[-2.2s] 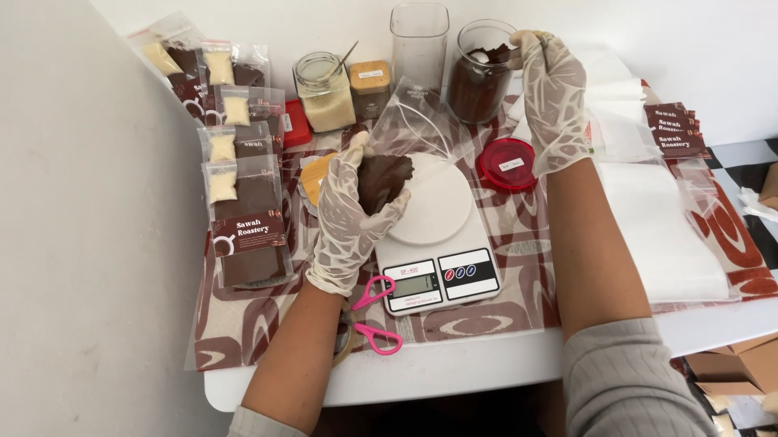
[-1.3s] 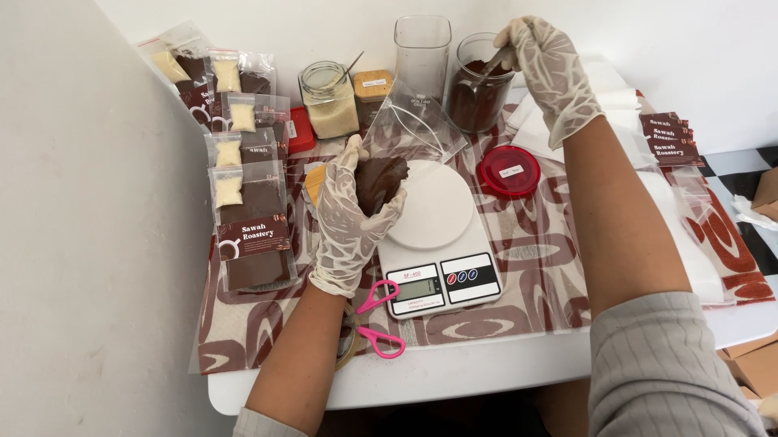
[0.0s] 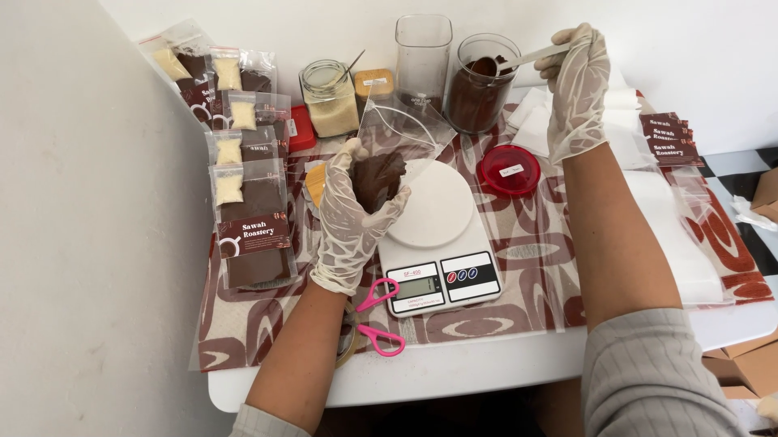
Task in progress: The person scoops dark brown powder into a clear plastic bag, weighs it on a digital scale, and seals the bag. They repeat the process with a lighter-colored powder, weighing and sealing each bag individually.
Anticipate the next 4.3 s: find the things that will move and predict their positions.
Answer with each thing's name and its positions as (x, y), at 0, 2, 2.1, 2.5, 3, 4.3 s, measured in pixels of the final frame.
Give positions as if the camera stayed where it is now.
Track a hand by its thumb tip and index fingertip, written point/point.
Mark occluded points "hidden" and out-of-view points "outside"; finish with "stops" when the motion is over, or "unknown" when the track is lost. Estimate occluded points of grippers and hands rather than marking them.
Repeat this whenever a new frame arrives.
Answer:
clear zip pouch of dark brown powder: (391, 152) (364, 162) (359, 165) (427, 144) (426, 158) (416, 210)
left hand: (400, 191)/(353, 144) (407, 192)/(354, 158) (408, 186)/(346, 155) (423, 210)/(364, 147) (433, 215)/(390, 147) (424, 190)/(412, 167)
right hand: (581, 30)/(565, 37) (573, 47)/(560, 31) (502, 91)/(517, 74) (437, 175)/(433, 144) (453, 189)/(450, 150) (415, 233)/(408, 190)

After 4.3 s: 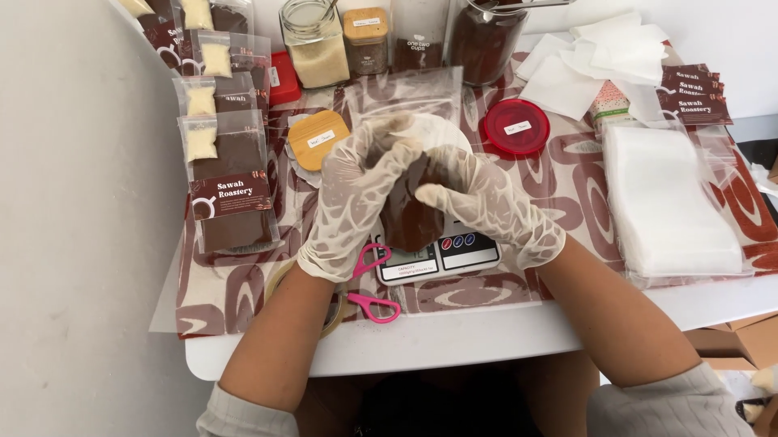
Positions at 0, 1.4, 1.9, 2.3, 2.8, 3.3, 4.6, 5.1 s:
clear zip pouch of dark brown powder: (411, 168) (431, 212) (437, 222) (416, 166) (419, 135) (442, 126) (449, 83) (422, 113)
left hand: (420, 144)/(407, 118) (410, 157)/(419, 164) (425, 177)/(429, 164) (376, 119)/(381, 122) (412, 144)/(410, 128) (438, 157)/(439, 171) (415, 154)/(359, 83) (422, 142)/(428, 142)
right hand: (410, 194)/(403, 145) (448, 159)/(432, 151) (455, 196)/(442, 186) (419, 219)/(418, 182) (415, 181)/(414, 151) (471, 125)/(486, 91) (457, 142)/(459, 137) (439, 153)/(434, 130)

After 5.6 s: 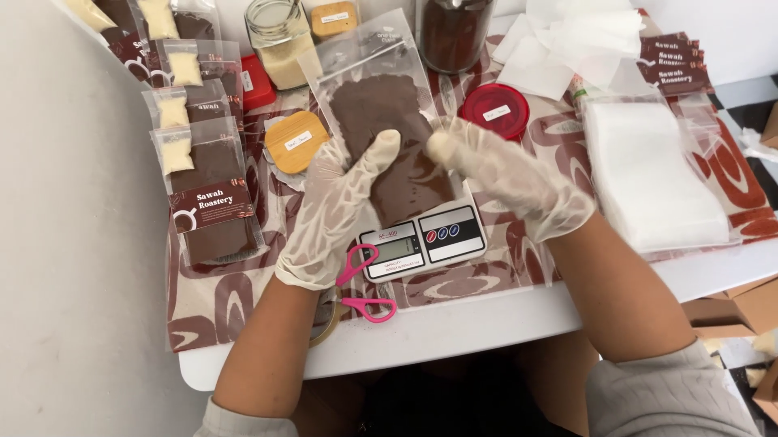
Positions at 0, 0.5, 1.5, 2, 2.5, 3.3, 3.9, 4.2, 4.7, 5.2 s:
clear zip pouch of dark brown powder: (383, 121) (429, 145) (508, 203) (520, 213) (515, 210) (521, 207) (539, 201) stops
small clear plastic bag: hidden hidden hidden hidden hidden hidden hidden (732, 131) (523, 103) (408, 143)
left hand: (403, 134)/(396, 121) (424, 167)/(431, 135) (371, 140)/(390, 142) (375, 145)/(391, 144) (381, 150)/(394, 148) (375, 161)/(385, 149) (366, 168)/(371, 184) (373, 173)/(380, 190) (417, 177)/(418, 169) (425, 164)/(415, 145)
right hand: (437, 132)/(412, 121) (435, 137)/(420, 110) (480, 196)/(538, 153) (478, 205)/(497, 163) (484, 214)/(499, 171) (483, 236)/(490, 186) (589, 240)/(582, 223) (703, 136)/(721, 140) (563, 110)/(561, 88) (411, 159)/(409, 130)

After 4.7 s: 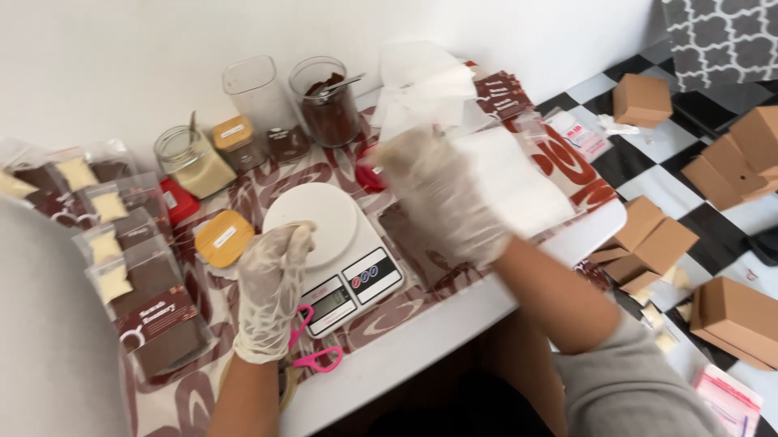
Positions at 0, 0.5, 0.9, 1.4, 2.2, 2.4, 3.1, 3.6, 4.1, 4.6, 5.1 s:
small clear plastic bag: (374, 158) (300, 210) (296, 208) (299, 207) (309, 207) (310, 206) (303, 200) (307, 205) (305, 215) (321, 210) (313, 205)
left hand: (313, 234)/(316, 227) (318, 222)/(308, 209) (299, 215)/(295, 212) (310, 219)/(298, 215) (323, 230)/(309, 224) (299, 224)/(297, 224) (297, 221)/(305, 214) (323, 228)/(320, 217) (318, 223)/(311, 224) (332, 235)/(334, 228) (331, 230)/(317, 220)
right hand: (402, 155)/(397, 140) (308, 221)/(297, 200) (317, 220)/(305, 199) (317, 219)/(321, 208) (320, 208)/(323, 201) (324, 209)/(325, 201) (321, 217)/(322, 207) (321, 220)/(320, 214) (321, 215)/(318, 216) (313, 240)/(312, 216) (330, 214)/(329, 207)

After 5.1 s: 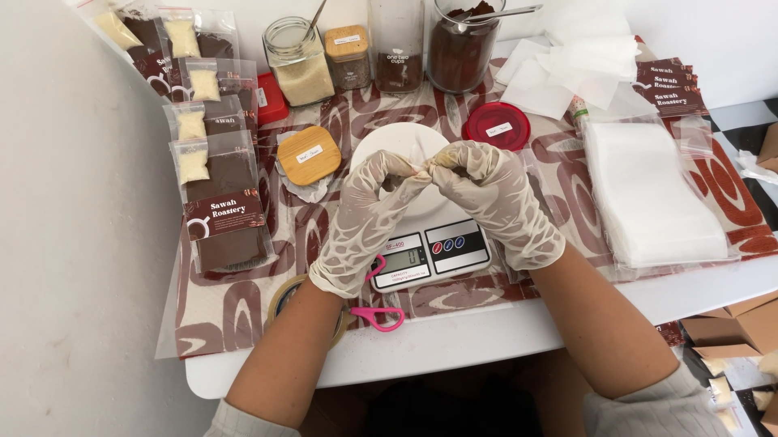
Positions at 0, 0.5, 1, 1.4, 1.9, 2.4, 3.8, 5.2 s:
small clear plastic bag: (423, 155) (415, 153) (417, 167) (424, 173) (425, 169) (432, 177) (420, 153) (418, 161)
left hand: (434, 190)/(422, 173) (438, 187)/(428, 172) (434, 183)/(426, 176) (427, 189)/(423, 184) (418, 182)/(425, 174) (425, 194)/(427, 174) (419, 177)/(419, 169) (428, 188)/(419, 188)
right hand: (437, 171)/(438, 163) (428, 177)/(430, 169) (417, 184)/(422, 172) (437, 178)/(437, 175) (421, 177)/(424, 180) (444, 180)/(440, 169) (431, 178)/(432, 166) (441, 167)/(437, 161)

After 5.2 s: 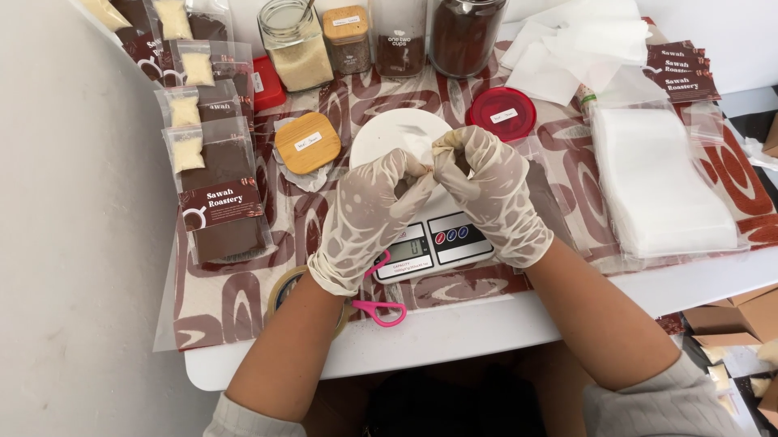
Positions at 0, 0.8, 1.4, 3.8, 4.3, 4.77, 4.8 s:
small clear plastic bag: (421, 148) (442, 148) (440, 149) (325, 115) (330, 118) (334, 114) (335, 113)
small metal spoon: (305, 10) (305, 10) (305, 10) (291, 13) (312, 6) (327, 8) (328, 6)
left hand: (431, 177)/(421, 177) (445, 164)/(441, 134) (447, 171)/(441, 140) (339, 125)/(312, 98) (339, 124)/(312, 96) (342, 131)/(311, 102) (343, 130)/(312, 101)
right hand: (444, 155)/(440, 149) (425, 164)/(437, 157) (430, 161)/(437, 144) outside outside outside outside

